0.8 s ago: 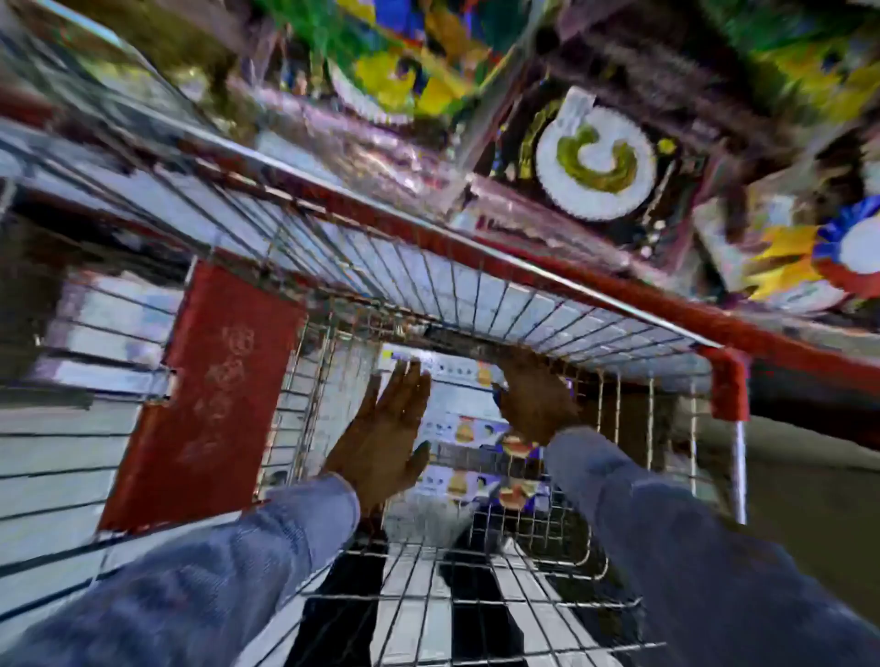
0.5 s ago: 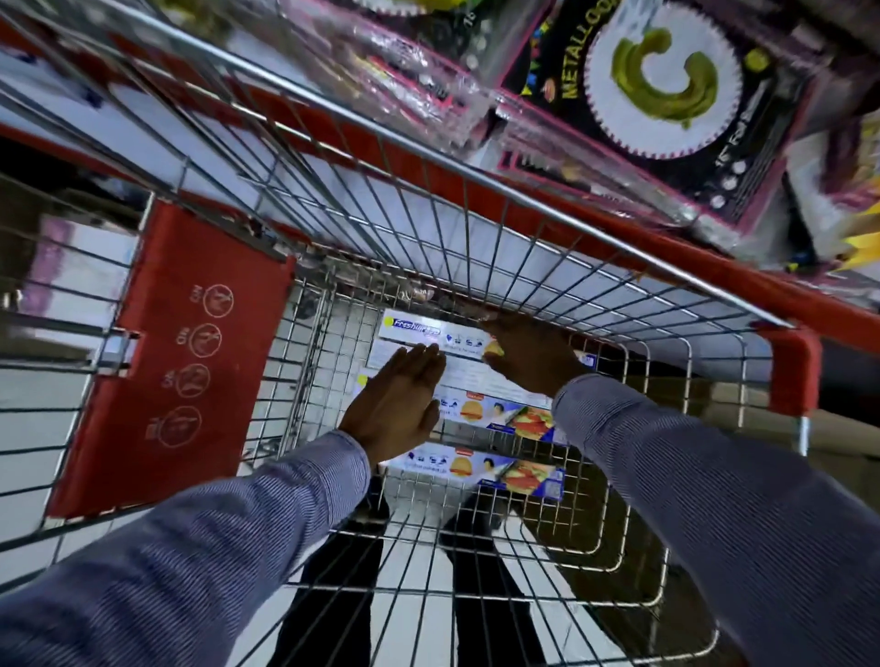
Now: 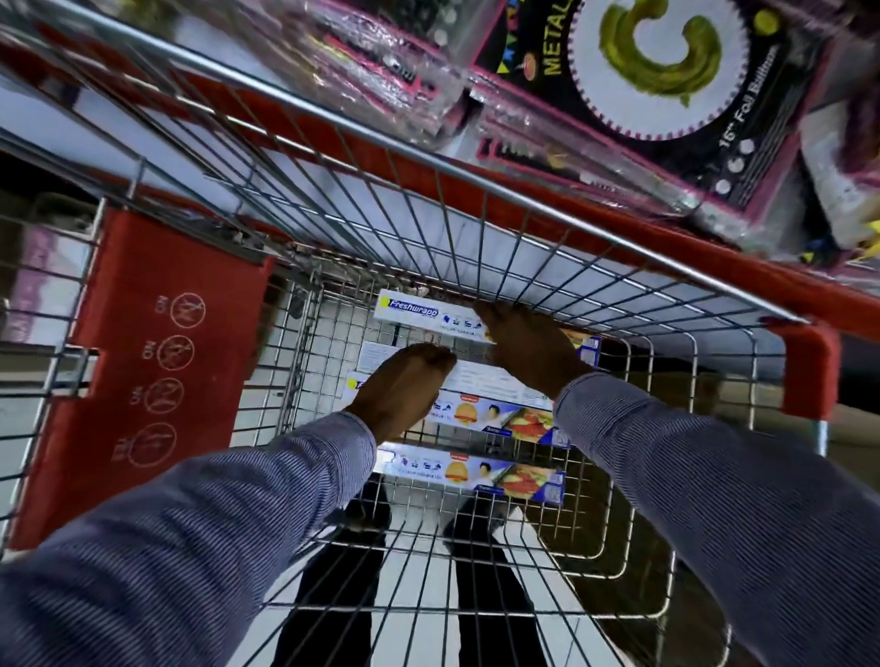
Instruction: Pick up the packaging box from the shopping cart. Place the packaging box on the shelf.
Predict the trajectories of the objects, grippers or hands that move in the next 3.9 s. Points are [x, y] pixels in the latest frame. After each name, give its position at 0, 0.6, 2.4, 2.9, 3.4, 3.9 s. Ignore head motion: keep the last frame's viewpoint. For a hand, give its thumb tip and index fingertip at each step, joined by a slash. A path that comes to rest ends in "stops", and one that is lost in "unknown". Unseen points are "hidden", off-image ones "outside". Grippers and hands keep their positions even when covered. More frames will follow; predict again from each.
white Freshwrapp box: [487, 326] [495, 325] [500, 328] [512, 311] hidden hidden
white Freshwrapp box with barcode side: [472, 377] [463, 381] [461, 370] [453, 403] hidden hidden
left hand: [443, 369]/[451, 353] [421, 372]/[442, 364] [437, 381]/[452, 350] [426, 425]/[465, 346] unknown
right hand: [497, 350]/[480, 300] [503, 339]/[490, 297] [497, 339]/[492, 291] [515, 346]/[496, 250] unknown

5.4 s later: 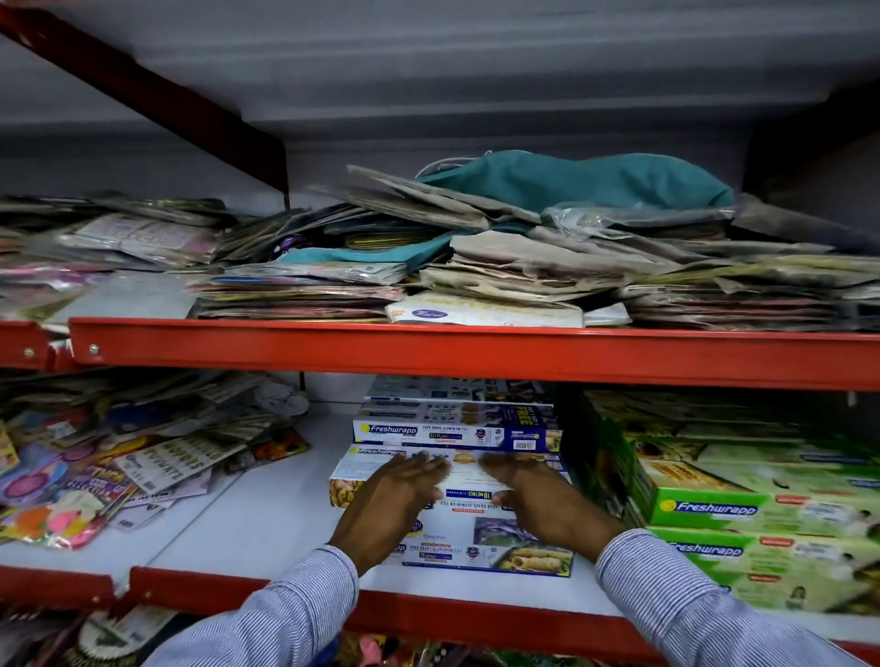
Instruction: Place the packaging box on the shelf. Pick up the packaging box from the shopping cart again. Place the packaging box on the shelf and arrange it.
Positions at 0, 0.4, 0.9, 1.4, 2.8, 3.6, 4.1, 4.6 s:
blue and white Freshwrapp box: outside outside outside outside outside [445, 446] [451, 418] [456, 414]
blue and white Freshwrapp box: outside outside outside outside outside [429, 507] [445, 458] [449, 459]
left hand: [431, 496]/[451, 463] [421, 499]/[455, 453] outside/[387, 650] outside outside [403, 515]/[410, 479] [420, 469]/[428, 442] [423, 465]/[435, 431]
right hand: [497, 495]/[478, 451] [514, 500]/[479, 449] outside/[490, 629] outside outside/[413, 615] [452, 445]/[454, 429] [464, 422]/[469, 430] [483, 434]/[474, 429]

